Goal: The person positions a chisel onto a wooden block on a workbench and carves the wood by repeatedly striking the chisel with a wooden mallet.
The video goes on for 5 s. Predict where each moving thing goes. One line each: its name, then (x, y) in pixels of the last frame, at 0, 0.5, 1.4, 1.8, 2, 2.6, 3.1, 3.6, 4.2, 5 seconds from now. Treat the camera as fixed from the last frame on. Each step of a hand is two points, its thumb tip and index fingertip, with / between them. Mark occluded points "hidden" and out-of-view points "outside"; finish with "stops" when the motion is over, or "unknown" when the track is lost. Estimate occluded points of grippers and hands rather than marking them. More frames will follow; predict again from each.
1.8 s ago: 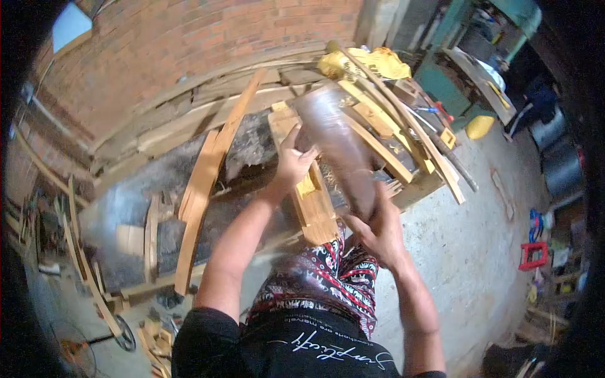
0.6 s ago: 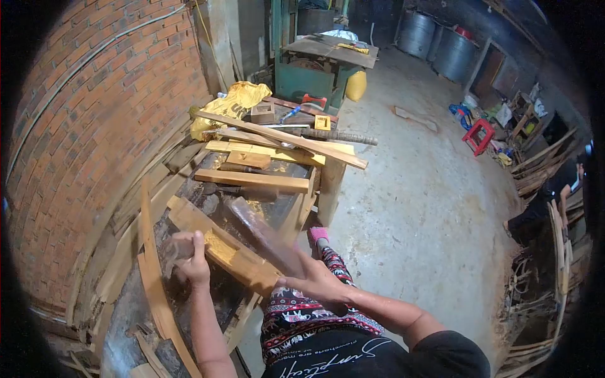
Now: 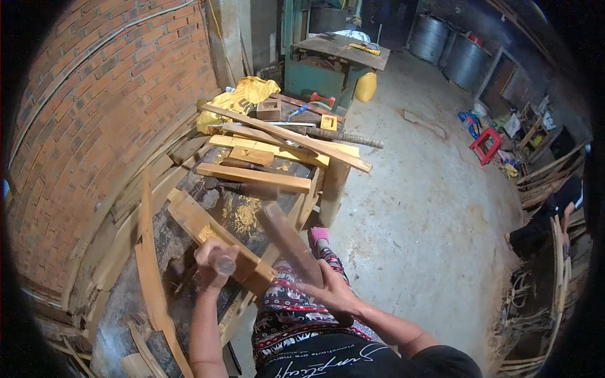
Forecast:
dark wooden mallet: (293, 248) (304, 265) (348, 277) (334, 277) (351, 288) (375, 284) (341, 292) (379, 273) (361, 253) (393, 281)
wooden-handled chisel: (218, 259) (245, 246) (257, 263) (258, 261) (256, 260) (252, 254) (253, 258) (253, 242) (269, 256) (261, 252)
left hand: (233, 245)/(220, 251) (252, 246)/(243, 241) (262, 257)/(256, 255) (263, 257)/(255, 256) (262, 255)/(255, 255) (256, 250)/(251, 250) (259, 254)/(253, 253) (264, 240)/(252, 239) (276, 252)/(269, 248) (266, 252)/(259, 247)
right hand: (299, 286)/(311, 269) (307, 306)/(311, 280) (339, 311)/(352, 283) (322, 313)/(330, 289) (321, 307)/(325, 286) (331, 315)/(326, 294) (316, 308)/(322, 287) (315, 302)/(322, 278) (346, 290)/(353, 276) (330, 300)/(338, 283)

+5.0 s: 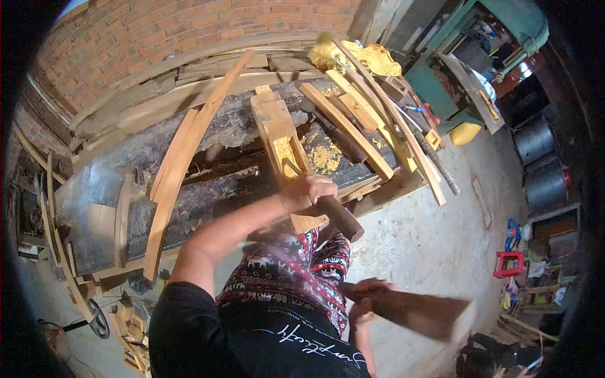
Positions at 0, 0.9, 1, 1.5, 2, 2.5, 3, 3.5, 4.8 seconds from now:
dark wooden mallet: (411, 310) (360, 252) (376, 257) (394, 288) (427, 325) (385, 298) (353, 257) (393, 280) (367, 246)
right hand: (352, 288)/(366, 278) (338, 284)/(352, 273) (343, 281)/(357, 272) (347, 288)/(367, 274) (365, 302)/(368, 290) (341, 284)/(359, 272) (329, 278)/(348, 264) (349, 282)/(368, 270) (338, 276)/(357, 264)

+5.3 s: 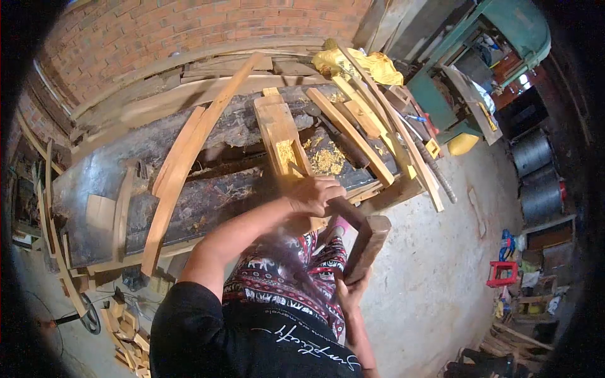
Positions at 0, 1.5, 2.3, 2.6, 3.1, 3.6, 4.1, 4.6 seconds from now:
dark wooden mallet: (365, 250) (363, 248) (386, 260) (387, 267) (417, 309) (356, 264) (362, 266) (370, 272)
wooden-handled chisel: (335, 202) (325, 223) (289, 102) (335, 174) (328, 218) (323, 217) (328, 211) (295, 125)
left hand: (338, 207)/(338, 197) (331, 216)/(333, 211) (310, 93)/(302, 105) (341, 181)/(340, 173) (336, 221)/(335, 211) (332, 223)/(332, 215) (337, 210)/(335, 203) (316, 123)/(308, 130)
right hand: (340, 275)/(365, 261) (335, 273)/(353, 264) (356, 284)/(375, 273) (355, 290)/(374, 279) (369, 306)/(399, 292) (336, 289)/(358, 275) (342, 286)/(360, 274) (343, 292)/(363, 283)

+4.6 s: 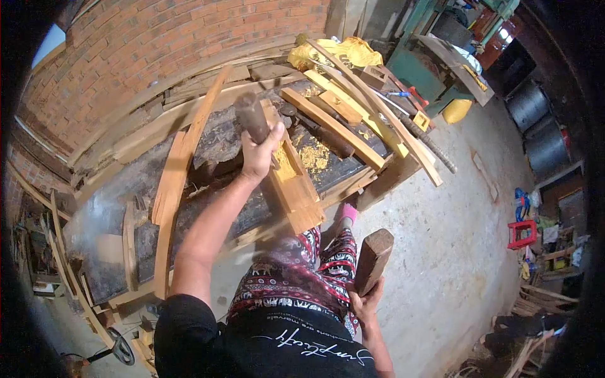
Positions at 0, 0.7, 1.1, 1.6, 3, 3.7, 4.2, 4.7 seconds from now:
dark wooden mallet: (372, 262) (362, 255) (360, 252) (408, 293) (367, 262) (374, 209) (304, 131) (310, 139)
wooden-handled chisel: (259, 132) (316, 210) (316, 198) (317, 206) (317, 205) (312, 200) stops
left hand: (278, 125)/(273, 134) (322, 210)/(320, 202) (323, 200)/(319, 194) (324, 208)/(320, 199) (318, 200)/(319, 196) (320, 199)/(316, 192) stops
right hand: (347, 286)/(367, 274) (339, 283)/(359, 268) (337, 280)/(359, 262) (355, 299)/(374, 278) (341, 276)/(363, 254) (354, 233)/(371, 217) (307, 150)/(316, 134) (365, 207)/(363, 207)

